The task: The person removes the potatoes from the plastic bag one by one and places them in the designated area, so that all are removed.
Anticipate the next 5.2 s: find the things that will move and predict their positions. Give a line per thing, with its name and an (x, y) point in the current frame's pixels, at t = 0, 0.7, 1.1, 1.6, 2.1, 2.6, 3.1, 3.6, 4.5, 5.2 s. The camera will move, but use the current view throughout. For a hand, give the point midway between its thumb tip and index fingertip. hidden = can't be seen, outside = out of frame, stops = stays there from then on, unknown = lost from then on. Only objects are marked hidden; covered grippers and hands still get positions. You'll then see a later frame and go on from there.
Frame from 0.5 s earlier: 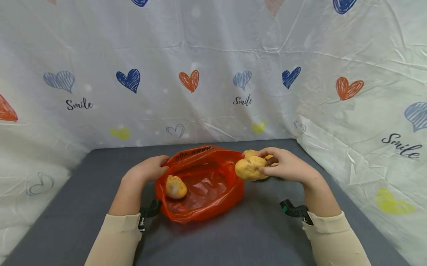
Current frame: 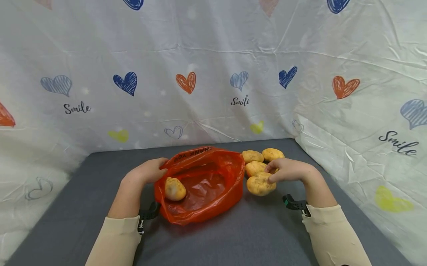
yellow potato with a gray patch: (175, 189) (175, 189) (175, 189) (175, 189) (175, 189) (175, 189) (174, 191) (175, 192) (185, 181) (211, 179)
right hand: (266, 180) (270, 185) (267, 180) (252, 168) (205, 179) (180, 194) (175, 199) (175, 198) (182, 181) (209, 180)

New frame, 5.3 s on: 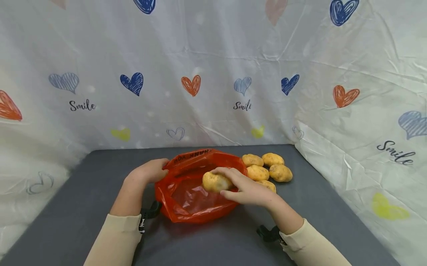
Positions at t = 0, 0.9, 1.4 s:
yellow potato with a gray patch: (216, 182) (260, 172) (285, 181)
right hand: (214, 183) (260, 171) (288, 180)

